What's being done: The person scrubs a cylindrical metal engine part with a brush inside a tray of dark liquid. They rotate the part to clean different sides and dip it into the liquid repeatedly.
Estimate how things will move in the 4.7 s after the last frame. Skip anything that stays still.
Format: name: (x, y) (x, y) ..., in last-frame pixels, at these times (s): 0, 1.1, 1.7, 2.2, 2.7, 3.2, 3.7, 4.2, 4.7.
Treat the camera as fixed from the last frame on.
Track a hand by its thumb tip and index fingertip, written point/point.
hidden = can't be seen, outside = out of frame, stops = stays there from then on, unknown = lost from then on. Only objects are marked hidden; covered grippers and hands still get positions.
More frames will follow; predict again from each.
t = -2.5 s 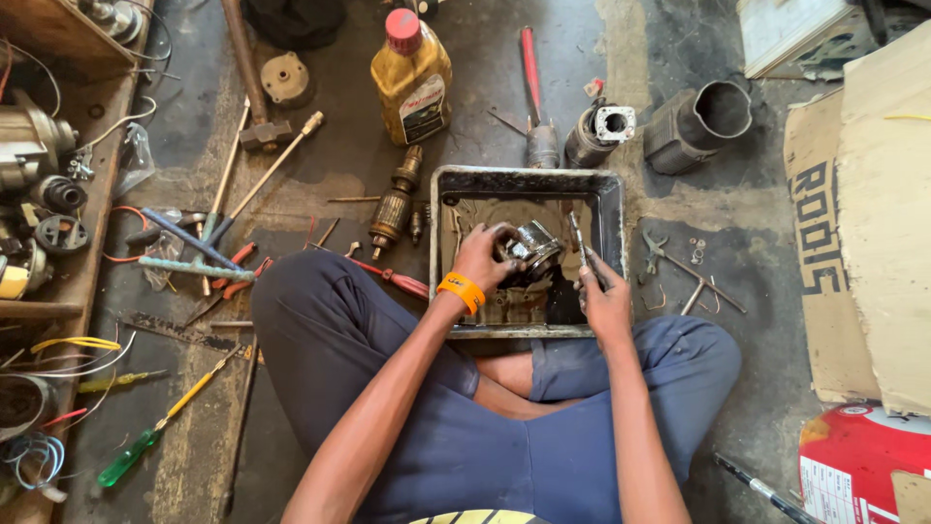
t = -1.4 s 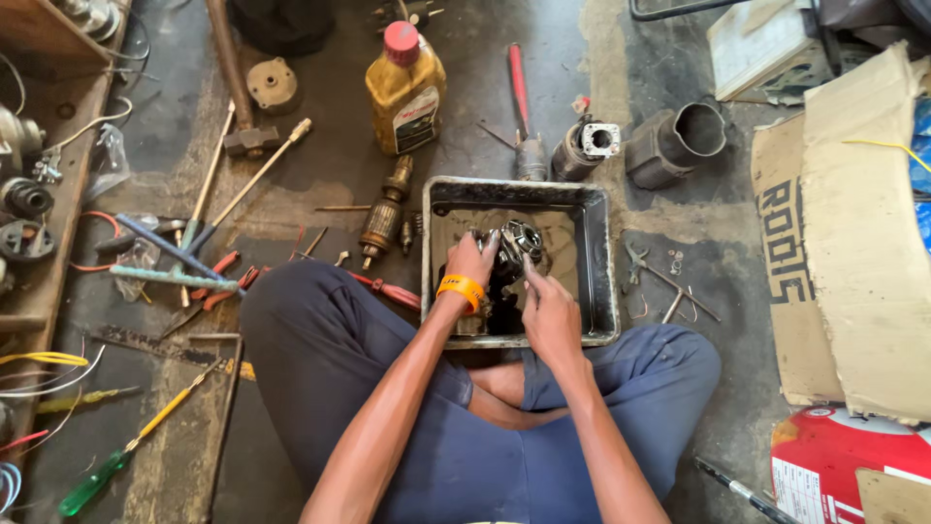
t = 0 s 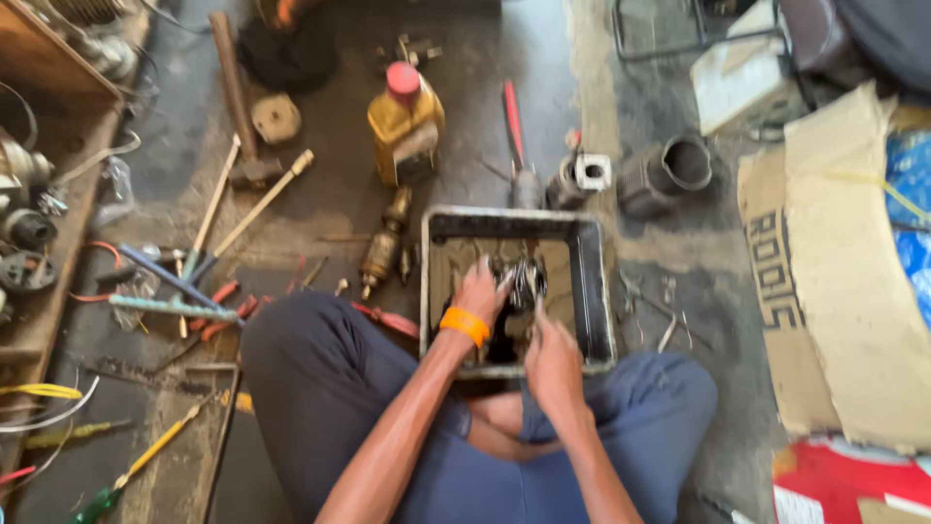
cylindrical metal engine part: (518, 281) (517, 274) (497, 283) (503, 278) (487, 269) (517, 269) stops
small scrubbing brush: (538, 303) (544, 290) (539, 313) (554, 267) (551, 267) (546, 265) (551, 275) (541, 262) (543, 263)
left hand: (512, 269)/(483, 246) (501, 256)/(484, 251) (507, 257)/(468, 224) (506, 264)/(490, 227) (496, 244)/(466, 224) (519, 230)/(493, 223) (508, 220)/(496, 230) (505, 226)/(497, 234) (507, 228)/(493, 225)
right hand: (544, 317)/(545, 288) (547, 300)/(548, 282) (561, 329)/(547, 321) (565, 280)/(563, 273) (562, 282)/(558, 271) (549, 290)/(542, 277) (559, 293)/(554, 278) (552, 281)/(546, 267) (549, 293)/(541, 273)

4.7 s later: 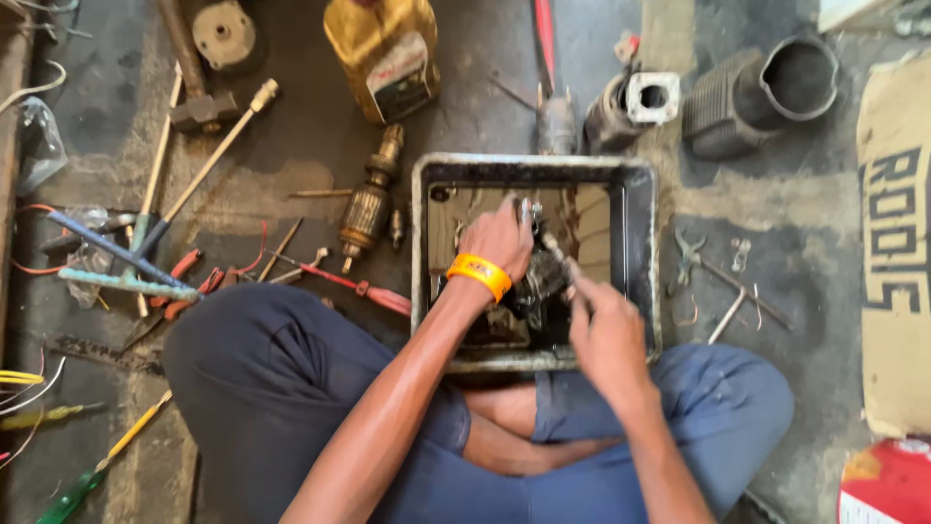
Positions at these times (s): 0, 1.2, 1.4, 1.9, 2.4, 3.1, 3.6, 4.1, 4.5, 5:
cylindrical metal engine part: (537, 268) (533, 254) (530, 254) (520, 259) (524, 263) (535, 257) (530, 240) (527, 245) (532, 237) (536, 248)
small scrubbing brush: (569, 268) (581, 272) (581, 272) (559, 290) (564, 291) (578, 290) (579, 253) (556, 276) (573, 270) (579, 285)
left hand: (524, 212)/(509, 201) (528, 205)/(502, 212) (524, 202)/(497, 211) (522, 199)/(489, 209) (536, 257)/(494, 196) (530, 301)/(527, 225) (535, 281)/(523, 208) (529, 277)/(524, 206) (533, 273)/(523, 201) (534, 282)/(531, 208)
right hand: (574, 310)/(565, 281) (579, 320)/(570, 310) (580, 323)/(569, 312) (577, 321)/(569, 311) (575, 316)/(572, 288) (589, 298)/(589, 271) (574, 290)/(572, 257) (581, 301)/(573, 288) (588, 302)/(578, 277) (598, 309)/(590, 275)

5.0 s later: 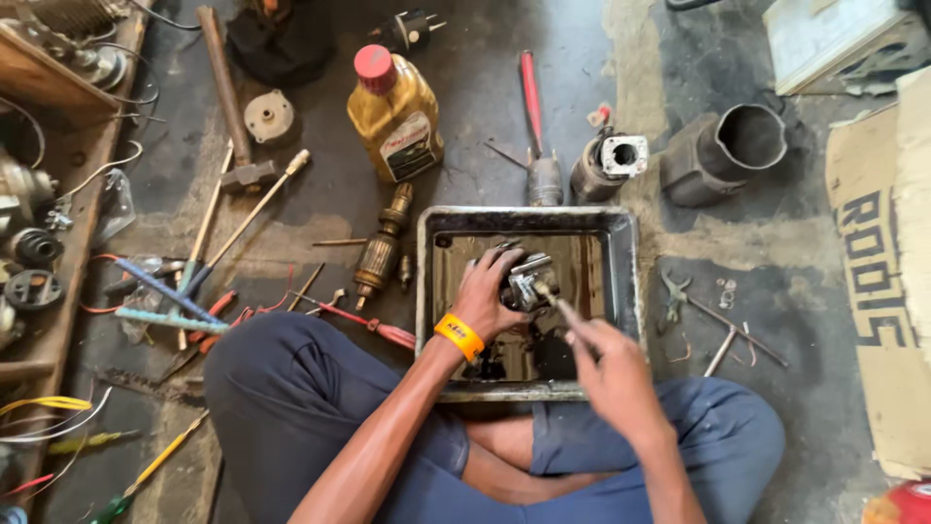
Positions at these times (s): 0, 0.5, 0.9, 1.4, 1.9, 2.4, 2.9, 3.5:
cylindrical metal engine part: (529, 281) (531, 264) (525, 274) (524, 275) (521, 269) (521, 280) (507, 264) (507, 276)
small scrubbing brush: (564, 310) (573, 294) (563, 297) (560, 286) (562, 282) (544, 306) (551, 281) (546, 296)
left hand: (529, 313)/(523, 245) (537, 290)/(514, 237) (543, 297)/(519, 243) (527, 266)/(504, 263) (509, 255)/(494, 262) (512, 259)/(504, 257) (485, 258)/(484, 245) (480, 253)/(467, 277)
right hand: (582, 331)/(575, 302) (569, 324)/(563, 318) (564, 314)/(564, 287) (555, 323)/(551, 281) (567, 320)/(565, 304) (548, 317)/(547, 296) (549, 332)/(545, 331) (542, 328)/(543, 320)

